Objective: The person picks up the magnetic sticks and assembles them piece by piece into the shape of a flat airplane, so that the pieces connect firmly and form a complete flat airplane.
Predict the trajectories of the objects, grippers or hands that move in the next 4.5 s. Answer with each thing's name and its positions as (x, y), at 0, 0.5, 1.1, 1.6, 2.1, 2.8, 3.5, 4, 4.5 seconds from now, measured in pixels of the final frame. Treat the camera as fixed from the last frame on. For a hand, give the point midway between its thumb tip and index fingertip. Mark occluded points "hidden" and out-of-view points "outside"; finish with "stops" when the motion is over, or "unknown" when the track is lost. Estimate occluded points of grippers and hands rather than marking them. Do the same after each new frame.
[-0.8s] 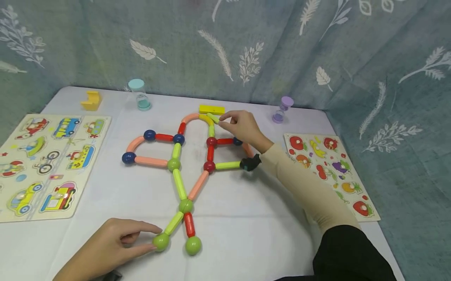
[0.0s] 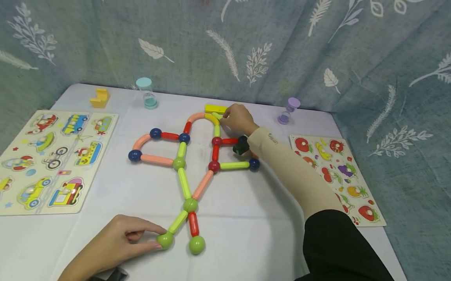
short light green magnetic stick: (218, 117) (215, 132) (176, 248) (179, 250) (186, 242) (189, 236) (187, 239) stops
green magnetic ball: (197, 245) (197, 245) (197, 245) (198, 246) (205, 242) stops
right hand: (215, 121) (211, 137) (177, 249) (179, 248) (184, 243) (183, 237) (182, 239) stops

